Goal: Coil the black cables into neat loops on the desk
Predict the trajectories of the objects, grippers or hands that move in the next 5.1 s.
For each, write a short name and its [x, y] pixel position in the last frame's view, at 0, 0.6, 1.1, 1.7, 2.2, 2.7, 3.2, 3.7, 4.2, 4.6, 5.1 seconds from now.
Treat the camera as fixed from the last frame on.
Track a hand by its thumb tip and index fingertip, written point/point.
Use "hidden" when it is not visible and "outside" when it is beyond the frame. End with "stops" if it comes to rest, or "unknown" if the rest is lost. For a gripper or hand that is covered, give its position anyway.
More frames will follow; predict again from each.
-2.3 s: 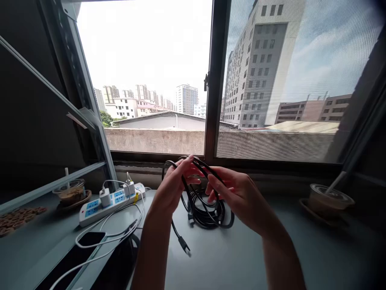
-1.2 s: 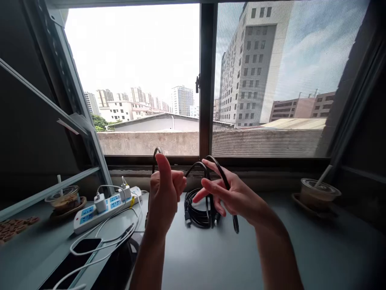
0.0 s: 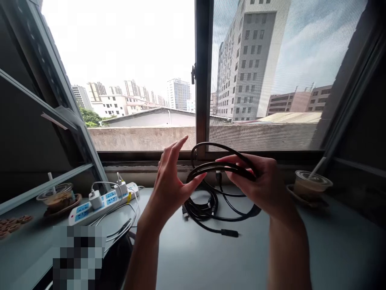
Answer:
black cable: [223, 181] [206, 179] [215, 165] [197, 172] [200, 176] [189, 177] [188, 180] [191, 180] [200, 188] [202, 197] [201, 195]
left hand: [203, 173]/[190, 139] [184, 157]/[178, 182] [212, 171]/[221, 186] [184, 157]/[186, 164] [196, 157]/[191, 148] [170, 152]/[176, 157] [167, 146]/[159, 175] [177, 153]/[179, 166] [188, 188]/[189, 178] [192, 196]/[187, 191] [185, 192]/[185, 184]
right hand: [228, 173]/[218, 163] [219, 164]/[237, 183] [227, 172]/[249, 197] [202, 162]/[219, 134] [216, 151]/[210, 148] [201, 169]/[203, 173] [201, 177]/[202, 159] [207, 166]/[200, 150] [213, 189]/[210, 179] [211, 190]/[214, 189] [206, 186]/[209, 182]

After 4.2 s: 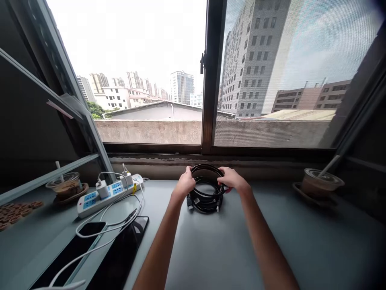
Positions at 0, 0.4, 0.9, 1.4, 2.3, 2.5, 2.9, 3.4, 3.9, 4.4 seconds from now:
black cable: [206, 181] [207, 191] stops
left hand: [193, 181]/[194, 172] [196, 189]/[192, 185] [190, 185]/[189, 178] [193, 179]/[183, 179] [184, 194]/[186, 197] [189, 196]/[185, 197] [189, 199]/[185, 199] [184, 195]/[189, 189] [197, 198]/[199, 190] [211, 208]/[207, 194]
right hand: [219, 183]/[215, 174] [216, 185]/[218, 184] [211, 180]/[213, 177] [216, 177]/[219, 174] [230, 197]/[230, 202] [230, 198]/[229, 203] [230, 199]/[230, 204] [227, 201]/[232, 204] [227, 202]/[232, 205] [226, 199]/[230, 200]

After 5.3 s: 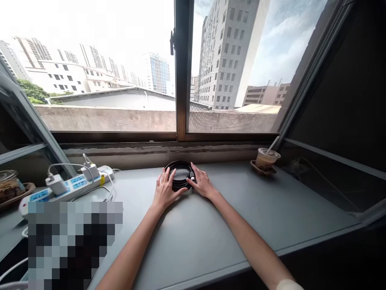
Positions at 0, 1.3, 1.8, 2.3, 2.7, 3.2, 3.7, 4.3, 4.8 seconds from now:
left hand: [185, 187]/[176, 170] [187, 190]/[176, 173] [187, 189]/[172, 172] [184, 189]/[173, 172] [186, 189]/[172, 173] [182, 184]/[173, 172] [164, 179]/[163, 171] [171, 180]/[167, 172] [167, 180]/[163, 173]
right hand: [187, 180]/[191, 163] [189, 182]/[191, 170] [189, 180]/[192, 172] [183, 183]/[187, 173] [186, 183]/[186, 179] [189, 179]/[188, 176] [201, 172]/[198, 171] [197, 176]/[193, 170] [194, 178]/[193, 170]

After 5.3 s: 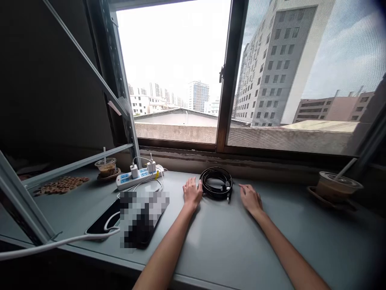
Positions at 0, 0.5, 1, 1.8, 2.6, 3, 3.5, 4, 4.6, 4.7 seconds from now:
left hand: [199, 181]/[196, 178] [211, 188]/[204, 176] [211, 188]/[208, 175] [211, 173]/[211, 168] [222, 193]/[211, 171] [226, 191]/[213, 171] [226, 193]/[213, 172] [215, 185]/[211, 174] [190, 180]/[190, 182] [190, 180]/[190, 182]
right hand: [242, 188]/[238, 185] [225, 186]/[223, 177] [222, 184]/[227, 176] [226, 171]/[225, 173] [221, 185]/[224, 175] [226, 184]/[223, 179] [224, 183]/[224, 180] [221, 183]/[221, 179] [235, 189]/[236, 190] [236, 189]/[236, 189]

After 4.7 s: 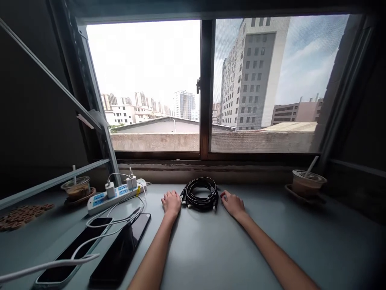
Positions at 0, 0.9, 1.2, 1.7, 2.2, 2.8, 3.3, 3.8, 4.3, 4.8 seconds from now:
left hand: [175, 193]/[176, 196] [207, 207]/[194, 185] [207, 207]/[194, 185] [207, 207]/[193, 186] [184, 192]/[184, 191] [183, 194]/[182, 196] [189, 191]/[190, 189] [212, 204]/[216, 197] [212, 203]/[208, 194] [203, 197]/[203, 194]
right hand: [223, 197]/[222, 197] [210, 203]/[209, 193] [208, 201]/[208, 197] [211, 199]/[208, 195] [226, 194]/[223, 189] [224, 200]/[228, 194] [225, 201]/[229, 194] [223, 194]/[223, 183] [216, 195]/[214, 185] [215, 195]/[215, 185]

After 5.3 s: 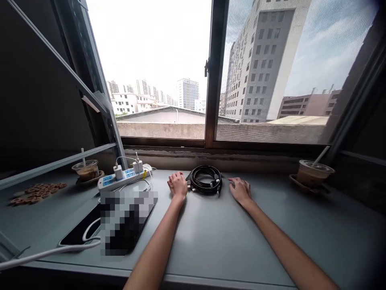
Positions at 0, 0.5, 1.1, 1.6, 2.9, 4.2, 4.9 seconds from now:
black cable: [205, 178] [205, 178] [204, 179] [172, 178] [170, 179] [143, 123] [199, 134]
bundle of coiled black cables: [205, 183] [205, 183] [203, 183] [171, 182] [170, 181] [175, 171] [175, 171]
left hand: [182, 175]/[183, 175] [189, 176]/[188, 173] [214, 195]/[207, 189] [187, 183]/[182, 182] [186, 179]/[185, 176] [157, 95]/[165, 99] [155, 100]/[171, 127]
right hand: [232, 184]/[229, 180] [229, 185]/[232, 180] [229, 186]/[232, 181] [230, 186]/[232, 181] [232, 187]/[233, 182] [209, 175]/[203, 176] [235, 119]/[224, 122]

